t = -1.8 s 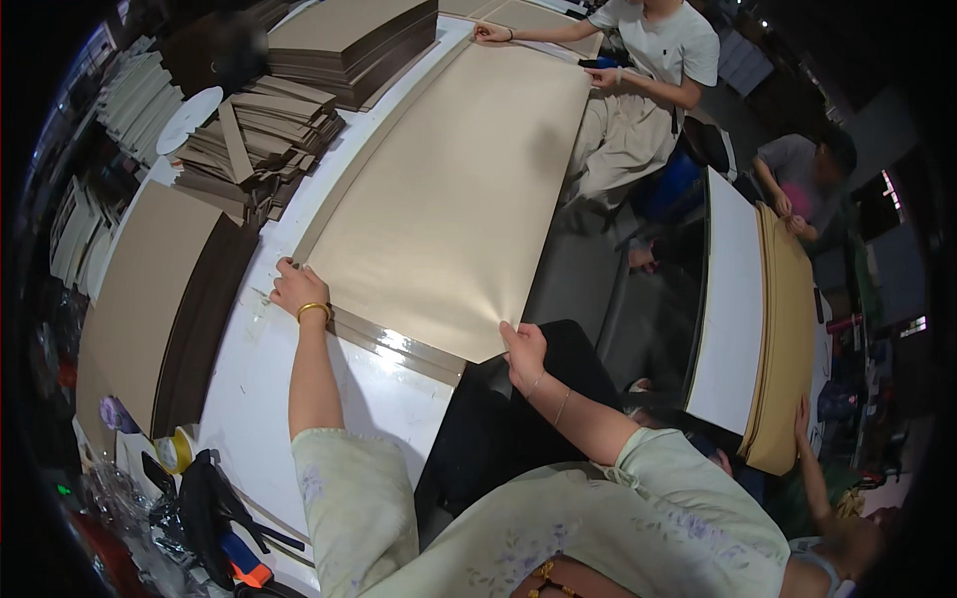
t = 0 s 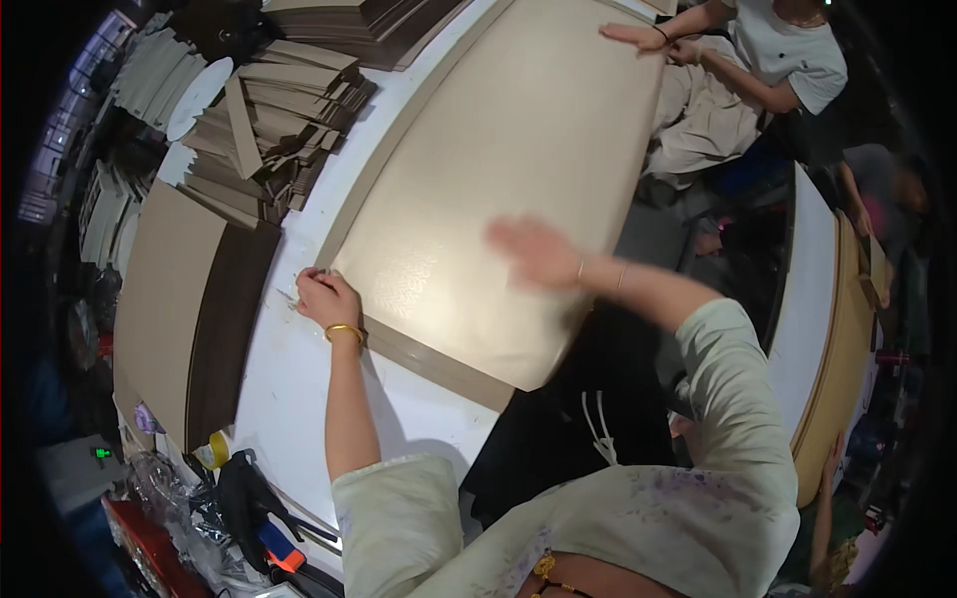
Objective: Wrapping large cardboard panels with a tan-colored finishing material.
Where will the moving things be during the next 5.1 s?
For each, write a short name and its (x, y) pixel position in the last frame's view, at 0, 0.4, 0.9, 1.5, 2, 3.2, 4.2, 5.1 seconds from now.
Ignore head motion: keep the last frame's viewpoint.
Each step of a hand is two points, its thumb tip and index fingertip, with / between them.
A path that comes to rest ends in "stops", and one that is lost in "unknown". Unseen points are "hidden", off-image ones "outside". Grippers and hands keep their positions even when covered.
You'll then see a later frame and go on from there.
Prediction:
right hand: (516, 270)/(500, 228) (455, 310)/(419, 273) (397, 320)/(369, 278) (397, 227)/(405, 182) (551, 144)/(590, 125) (455, 172)/(478, 132) (551, 177)/(582, 144) (470, 163)/(487, 124)

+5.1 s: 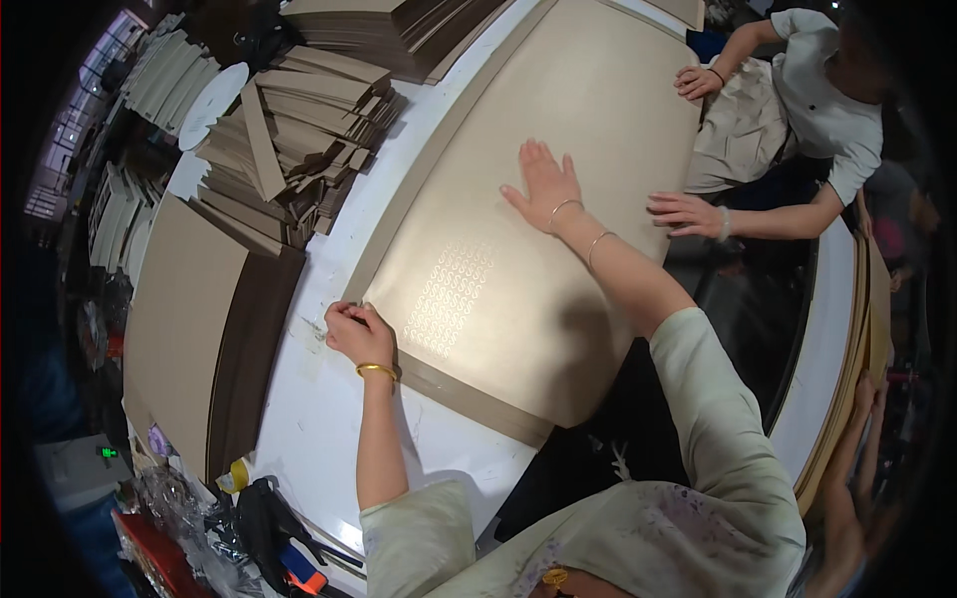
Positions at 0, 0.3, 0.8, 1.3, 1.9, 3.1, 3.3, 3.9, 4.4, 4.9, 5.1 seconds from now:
large cardboard panel: (179, 321) (179, 321) (179, 321) (179, 321) (179, 321) (179, 321) (180, 351) (279, 455) (484, 296) (528, 266) (520, 251)
left hand: (367, 307)/(349, 302) (354, 311)/(340, 308) (358, 302)/(343, 292) (346, 338)/(319, 330) (390, 371)/(367, 359) (227, 414)/(189, 393) (241, 450)/(217, 411) (357, 522)/(365, 514) (517, 496)/(530, 483) (475, 323)/(442, 287) unknown
right hand: (505, 190)/(523, 147) (437, 370)/(407, 331) (503, 439)/(490, 391) (703, 457)/(732, 423) (582, 434)/(586, 429) (490, 410)/(489, 363) (489, 407)/(490, 361) (433, 418)/(422, 358) (585, 313)/(583, 295) (615, 302)/(617, 282) (613, 286)/(615, 268)

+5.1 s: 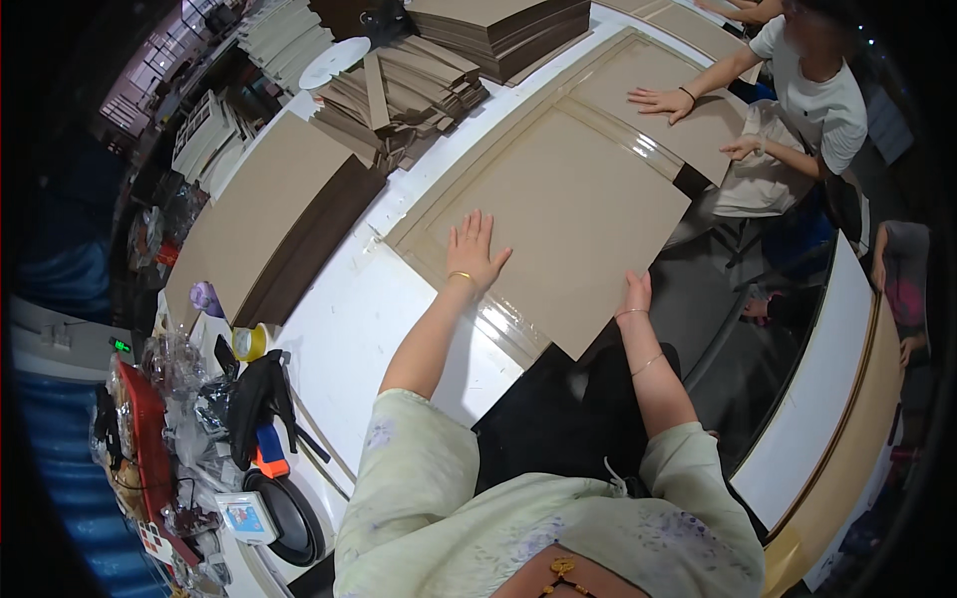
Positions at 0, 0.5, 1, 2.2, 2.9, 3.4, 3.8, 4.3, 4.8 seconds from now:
narrow cardboard strip: hidden hidden hidden (337, 118) (649, 208) (719, 356) (725, 420) (704, 394) (707, 385)
right hand: (628, 267)/(634, 257) (616, 261)/(624, 250) (612, 268)/(619, 261) (676, 333)/(696, 324) (656, 307)/(655, 292) (705, 430)/(696, 425) (703, 493)/(696, 493) (700, 468)/(693, 469) (703, 466)/(695, 466)

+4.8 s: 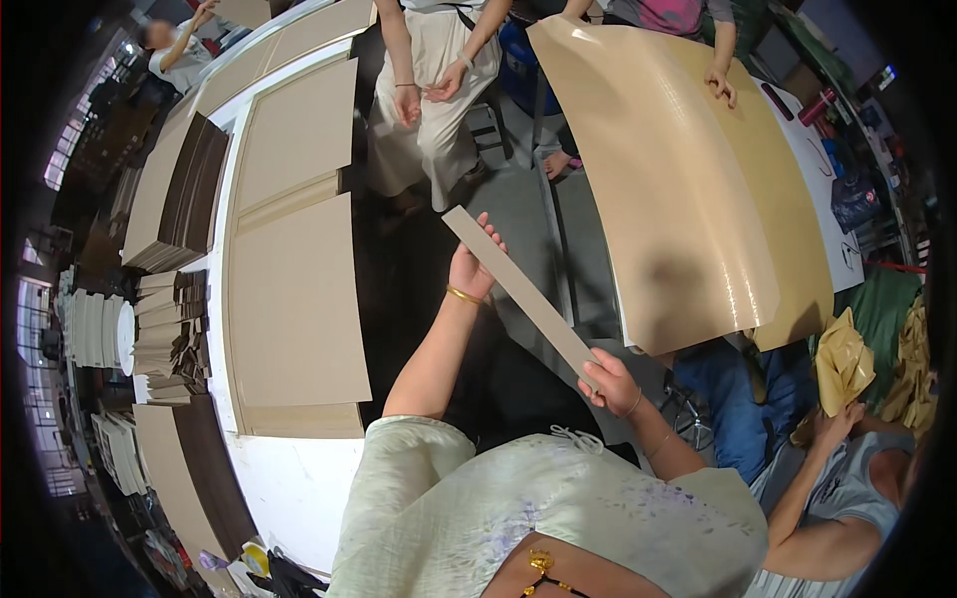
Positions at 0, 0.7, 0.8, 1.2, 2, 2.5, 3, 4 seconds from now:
narrow cardboard strip: (523, 296) (535, 280) (526, 274) (448, 182) (290, 198) (298, 196) (278, 209) (278, 209)
left hand: (462, 228)/(480, 217) (488, 236)/(510, 232) (497, 238)/(521, 235) (481, 272)/(473, 263) (289, 220)/(267, 215) (291, 215)/(263, 216) (253, 226)/(238, 224) (464, 370)/(451, 340)
right hand: (585, 362)/(578, 369) (583, 343)/(575, 349) (577, 339)/(570, 345) (545, 228)/(549, 226) (364, 181)/(376, 181) (360, 172)/(367, 181) (499, 254)/(497, 220) (766, 293)/(790, 322)

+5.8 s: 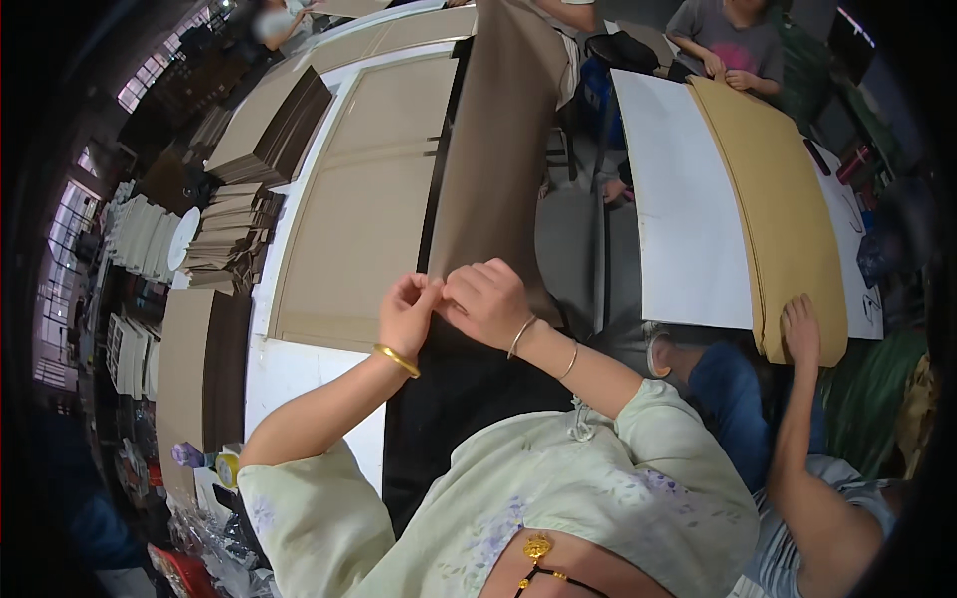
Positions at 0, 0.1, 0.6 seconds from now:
tan finishing sheet: (493, 157) (482, 160) (468, 174)
left hand: (438, 278)/(437, 289) (404, 273)/(405, 278) (379, 217)/(375, 223)
right hand: (447, 304)/(454, 294) (449, 314)/(450, 292) (518, 313)/(513, 314)

